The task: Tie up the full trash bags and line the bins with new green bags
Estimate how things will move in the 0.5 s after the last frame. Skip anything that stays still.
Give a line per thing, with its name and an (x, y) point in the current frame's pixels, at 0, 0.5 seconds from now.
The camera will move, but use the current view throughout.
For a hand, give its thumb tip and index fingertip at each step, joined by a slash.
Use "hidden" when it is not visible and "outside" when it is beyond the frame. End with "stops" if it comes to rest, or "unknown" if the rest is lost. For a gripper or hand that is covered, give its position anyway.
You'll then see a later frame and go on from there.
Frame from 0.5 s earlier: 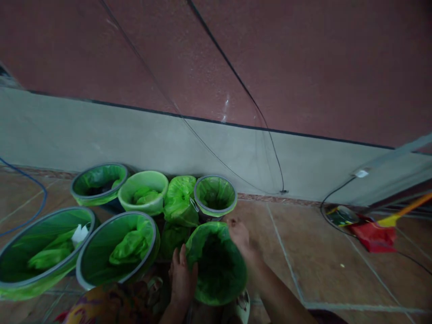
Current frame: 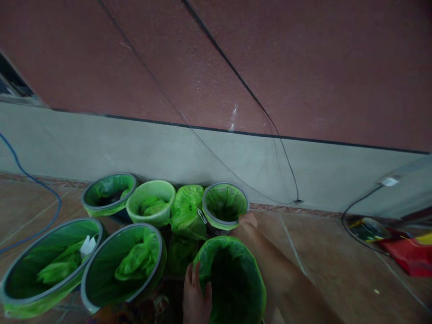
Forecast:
small bin lined with a green bag: (228, 281) (230, 292)
gray plastic bin rim ring: (228, 233) (231, 273)
left hand: (203, 283)/(198, 266) (192, 264)/(196, 263)

